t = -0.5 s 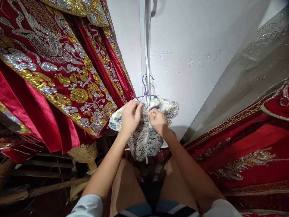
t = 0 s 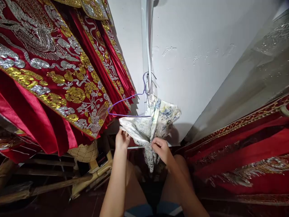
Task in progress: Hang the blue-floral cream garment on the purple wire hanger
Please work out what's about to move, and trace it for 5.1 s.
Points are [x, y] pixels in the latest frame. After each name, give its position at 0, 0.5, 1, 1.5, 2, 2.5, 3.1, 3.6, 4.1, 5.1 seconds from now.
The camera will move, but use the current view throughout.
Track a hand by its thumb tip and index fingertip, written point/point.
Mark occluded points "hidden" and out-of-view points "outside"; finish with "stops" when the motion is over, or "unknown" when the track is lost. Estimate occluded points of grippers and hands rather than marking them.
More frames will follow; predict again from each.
blue-floral cream garment: [153, 128] [163, 151] [149, 151] [148, 138] [151, 135] [150, 138] [156, 128] [152, 131] [149, 129] [164, 130]
purple wire hanger: [144, 98] [144, 98] [144, 98] [144, 98] [144, 98] [156, 99] [152, 97] [152, 98] [152, 98] [151, 94]
left hand: [124, 123]/[124, 127] [169, 145]/[172, 147] [139, 152]/[134, 158] [118, 128]/[121, 128] [121, 118]/[124, 120] [128, 108]/[133, 106] [126, 109]/[126, 113] [125, 109]/[125, 112] [135, 98]/[134, 103] [134, 115]/[132, 109]
right hand: [151, 145]/[153, 148] [166, 132]/[158, 141] [162, 126]/[156, 121] [172, 122]/[164, 118] [170, 120]/[167, 120] [168, 124]/[163, 121] [186, 109]/[184, 104] [187, 115]/[185, 105] [186, 117]/[183, 109] [186, 105]/[178, 104]

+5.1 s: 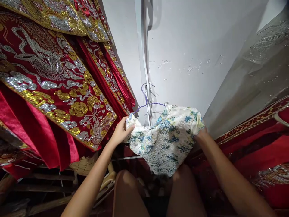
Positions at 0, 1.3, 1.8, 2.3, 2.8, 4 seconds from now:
blue-floral cream garment: [164, 139] [148, 140] [151, 142] [147, 140] [144, 141] [150, 138]
purple wire hanger: [149, 104] [160, 100] [146, 108] [145, 111] stops
right hand: [185, 113]/[177, 112] [175, 127]/[182, 107] [182, 134]/[181, 130] [153, 154]/[163, 162] [160, 152]/[164, 159] [155, 120]/[156, 126]

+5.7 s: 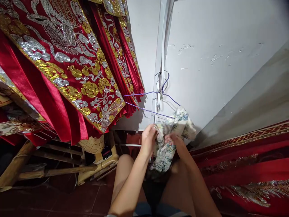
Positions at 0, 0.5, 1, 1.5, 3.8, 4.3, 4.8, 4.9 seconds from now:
blue-floral cream garment: [171, 139] [164, 163] [168, 146] [150, 136] [165, 127] stops
left hand: [157, 128]/[158, 131] [168, 149]/[175, 138] [137, 144]/[135, 148] [130, 124]/[134, 120] unknown
right hand: [172, 134]/[167, 143] [167, 164]/[167, 161] [179, 122]/[179, 118] [171, 118]/[167, 116] [197, 138]/[187, 136] [188, 147]/[183, 144] [188, 145]/[183, 142] [187, 144]/[184, 141]

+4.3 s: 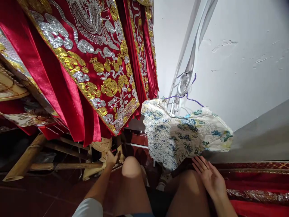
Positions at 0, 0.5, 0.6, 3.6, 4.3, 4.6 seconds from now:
blue-floral cream garment: [180, 134] [180, 134] [180, 134] [166, 142] [169, 137] [173, 138]
purple wire hanger: [184, 99] [184, 99] [184, 99] [189, 105] [188, 106] [195, 105]
left hand: [117, 151]/[112, 151] [119, 150]/[114, 149] [122, 150]/[118, 148] unknown
right hand: [207, 161]/[200, 156] [207, 159]/[200, 154] [207, 158]/[201, 153] [185, 157]/[181, 159] [177, 154]/[177, 161] [178, 156]/[181, 169]

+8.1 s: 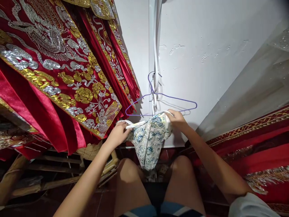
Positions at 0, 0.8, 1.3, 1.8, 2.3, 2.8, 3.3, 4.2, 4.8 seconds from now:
blue-floral cream garment: [149, 139] [159, 128] [164, 131] [161, 133] [148, 152] [127, 160] [149, 128] [146, 130] [144, 129]
purple wire hanger: [156, 100] [157, 98] [155, 97] [154, 96] [124, 115] [147, 126] [161, 90] [160, 97] [160, 97]
left hand: [132, 128]/[130, 130] [134, 108]/[139, 107] [130, 102]/[130, 107] [130, 106]/[131, 110] [127, 102]/[126, 112] [170, 112]/[172, 119] [127, 126]/[140, 123] [149, 145]/[145, 139] [145, 147]/[132, 142]
right hand: [166, 114]/[167, 118] [187, 112]/[189, 97] unknown

